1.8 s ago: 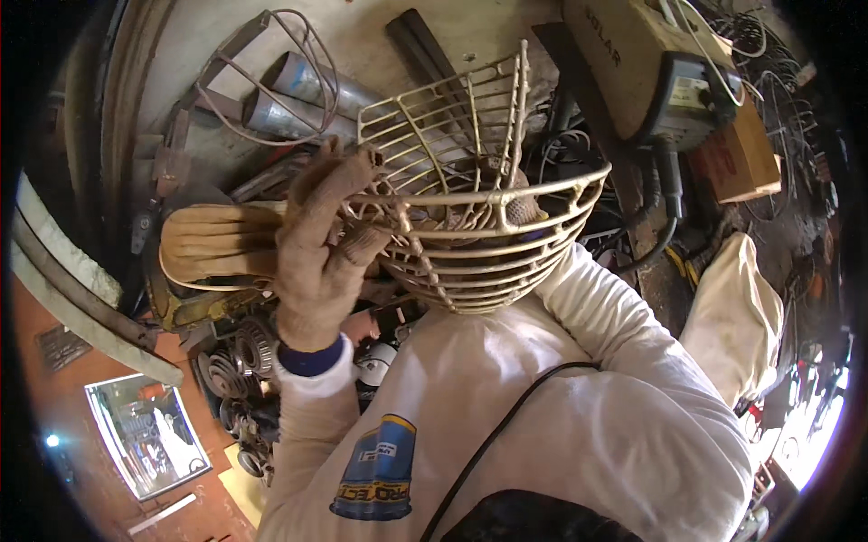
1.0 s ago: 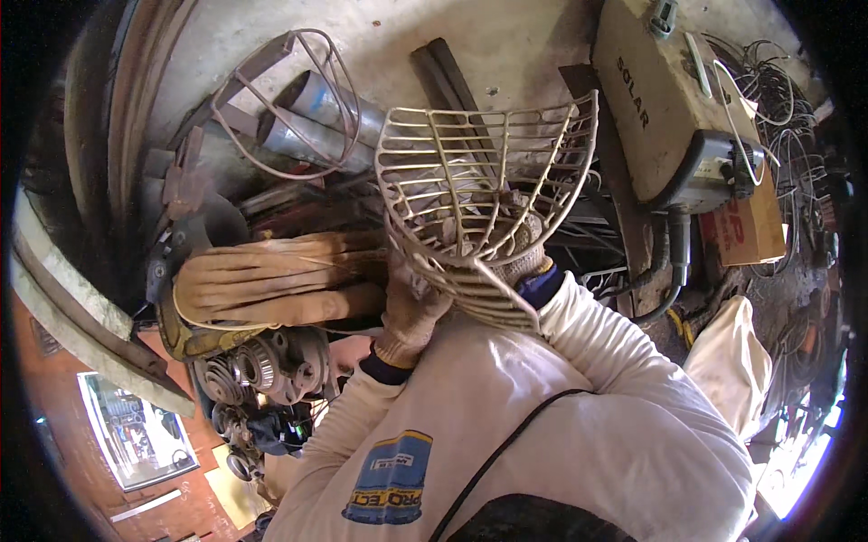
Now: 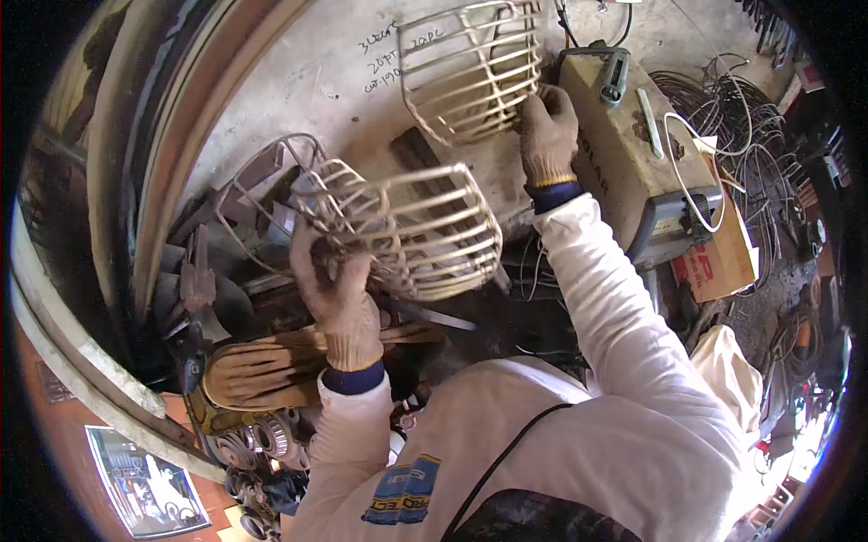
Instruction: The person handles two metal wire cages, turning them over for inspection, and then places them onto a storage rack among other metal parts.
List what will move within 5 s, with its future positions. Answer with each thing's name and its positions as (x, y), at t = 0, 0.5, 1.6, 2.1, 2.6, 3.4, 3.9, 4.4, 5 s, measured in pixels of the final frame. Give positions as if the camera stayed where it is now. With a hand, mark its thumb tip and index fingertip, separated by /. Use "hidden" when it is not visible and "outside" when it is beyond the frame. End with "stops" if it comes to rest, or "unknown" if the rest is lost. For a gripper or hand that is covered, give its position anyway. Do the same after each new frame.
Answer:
curved metal wire cage: (404, 230) (412, 150) (343, 74) (335, 64) (338, 73) (337, 64) stops
curved metal wire cage: (472, 68) (470, 18) (486, 15) (477, 34) (482, 31) (472, 39) (468, 43) (460, 50) (461, 46)
left hand: (371, 247)/(320, 208) (378, 166)/(314, 148) (298, 91)/(270, 106) (300, 93)/(256, 100) (319, 103)/(267, 109) (352, 106)/(269, 104) (351, 116)/(301, 96) (353, 112)/(298, 95) (347, 116)/(306, 96)
right hand: (526, 94)/(526, 91) (488, 51)/(516, 28) (497, 55)/(515, 58) (492, 70)/(510, 75) (490, 71)/(506, 70) (481, 73)/(500, 79) (446, 96)/(498, 76) (453, 85)/(503, 73) (454, 90)/(504, 73)

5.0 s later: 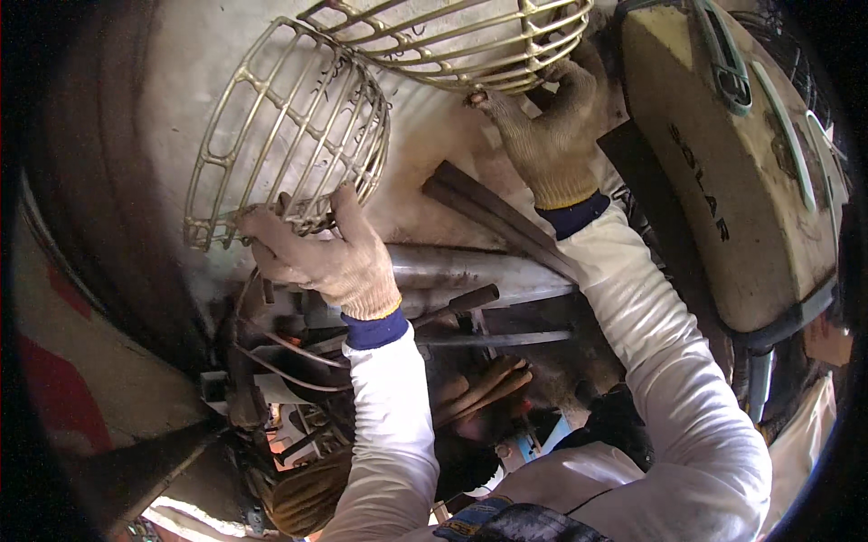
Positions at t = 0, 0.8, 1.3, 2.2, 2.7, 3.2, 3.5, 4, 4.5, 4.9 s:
curved metal wire cage: (461, 38) (460, 38) (464, 36) (471, 31) (475, 31) (477, 31) (475, 32) (476, 33) (464, 38) (465, 35)
left hand: (344, 187)/(269, 198) (343, 184)/(263, 206) (372, 183)/(264, 203) (385, 178)/(281, 189) (383, 178)/(283, 189) (384, 178)/(283, 190) (381, 180)/(280, 196) (384, 176)/(283, 192) (384, 174)/(306, 198) (390, 175)/(311, 199)
right hand: (478, 106)/(541, 61) (469, 105)/(536, 69) (468, 110)/(526, 68) (471, 109)/(540, 70) (476, 123)/(496, 76) (481, 110)/(518, 69) (481, 104)/(514, 77) (478, 108)/(535, 73) (468, 114)/(510, 74) (472, 110)/(528, 73)

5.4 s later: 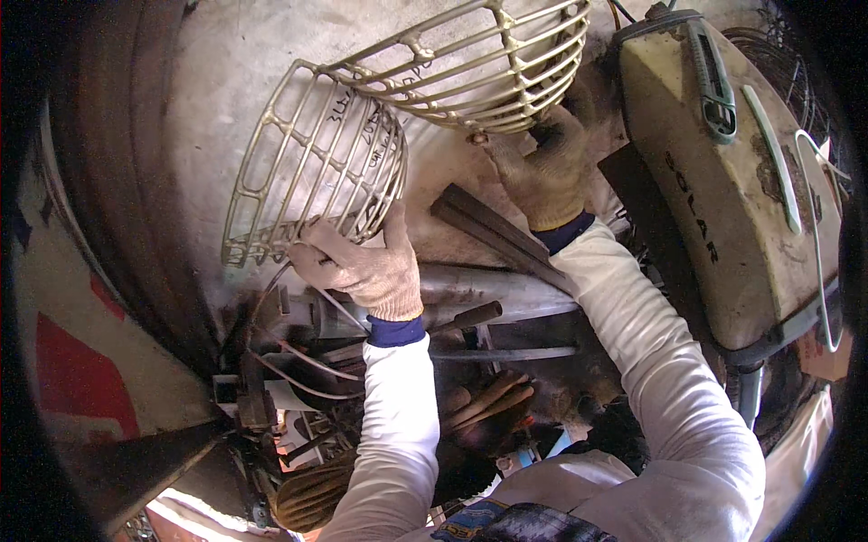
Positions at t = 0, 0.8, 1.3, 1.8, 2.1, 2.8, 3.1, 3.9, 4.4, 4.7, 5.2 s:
curved metal wire cage: (472, 65) (475, 65) (476, 66) (473, 67) (486, 58) (477, 62) (473, 71) (467, 84) (468, 70) (473, 73) (491, 64)
left hand: (397, 201)/(323, 220) (398, 202)/(304, 219) (398, 202)/(314, 219) (404, 198)/(316, 223) (397, 200)/(314, 218) (399, 199)/(305, 221) (402, 197)/(324, 212) (403, 203)/(351, 207) (404, 205)/(350, 206) (405, 207)/(352, 210) (397, 205)/(358, 206)
right hand: (480, 141)/(528, 108) (482, 139)/(527, 107) (485, 137)/(523, 109) (482, 140)/(530, 109) (492, 133)/(536, 105) (488, 133)/(508, 118) (481, 136)/(505, 120) (492, 125)/(517, 110) (481, 138)/(509, 118) (485, 134)/(518, 113) (503, 127)/(552, 100)

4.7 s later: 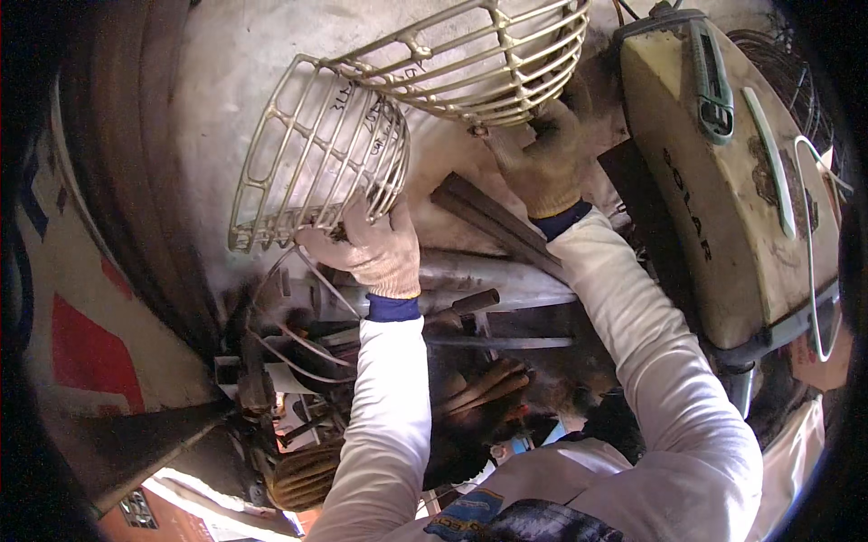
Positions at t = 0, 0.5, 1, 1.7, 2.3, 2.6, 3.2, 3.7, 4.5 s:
curved metal wire cage: (321, 153) (323, 148) (324, 151) (324, 152) (319, 171) (321, 159) stops
curved metal wire cage: (475, 64) (493, 55) (482, 63) (480, 62) (472, 69) (479, 57) (463, 48) (460, 50) (453, 48)
left hand: (405, 193)/(353, 196) (398, 192)/(359, 191) (405, 190)/(353, 194) (402, 194)/(349, 195) (392, 197)/(347, 201) (388, 198)/(343, 202) (402, 198)/(352, 198) (404, 192)/(354, 194) (407, 199)/(358, 195)
right hand: (485, 124)/(518, 104) (503, 118)/(553, 92) (481, 149)/(490, 119) (487, 136)/(519, 102) (480, 145)/(504, 114) (486, 137)/(507, 111) (478, 116)/(528, 81) (479, 111)/(530, 80) (473, 122)/(494, 87)

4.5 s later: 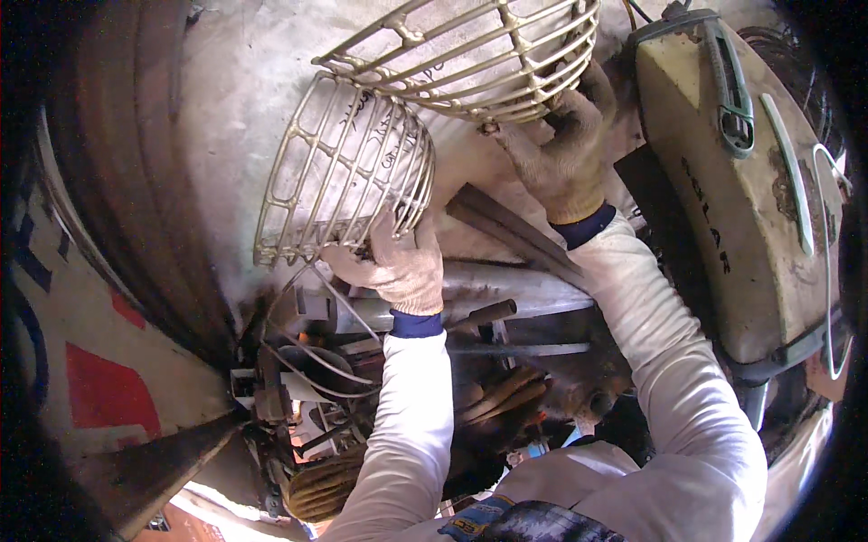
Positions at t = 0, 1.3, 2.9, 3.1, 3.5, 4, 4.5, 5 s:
curved metal wire cage: (475, 60) (486, 62) (492, 62) (492, 63) (493, 60) (495, 58) stops
right hand: (496, 135)/(518, 101) (500, 136)/(547, 95) (505, 138)/(544, 98) (506, 134)/(549, 93) (507, 136)/(543, 97) (505, 136)/(549, 97) (508, 132)/(559, 91) (506, 133)/(563, 89)

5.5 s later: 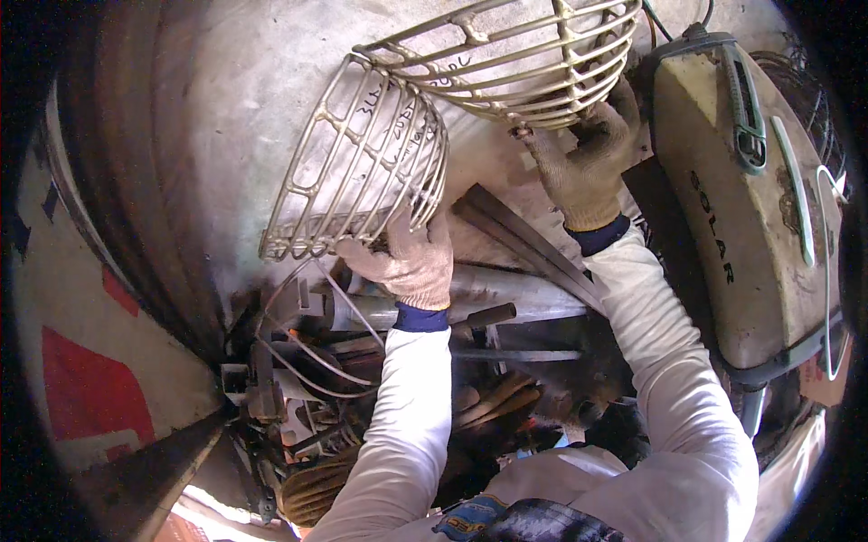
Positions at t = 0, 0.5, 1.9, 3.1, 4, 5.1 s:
curved metal wire cage: (358, 159) (358, 159) (362, 160) (362, 163) (413, 174) (480, 417)
curved metal wire cage: (513, 62) (512, 60) (524, 58) (523, 53) (599, 152) (740, 340)
left hand: (438, 205)/(397, 204) (437, 206)/(396, 205) (438, 206)/(399, 205) (440, 205)/(397, 199) (486, 251)/(452, 230) (537, 455)/(450, 444)
right hand: (525, 134)/(580, 98) (524, 131)/(578, 94) (523, 138)/(563, 97) (521, 124)/(560, 83) (614, 262)/(687, 199) (723, 443)/(760, 339)

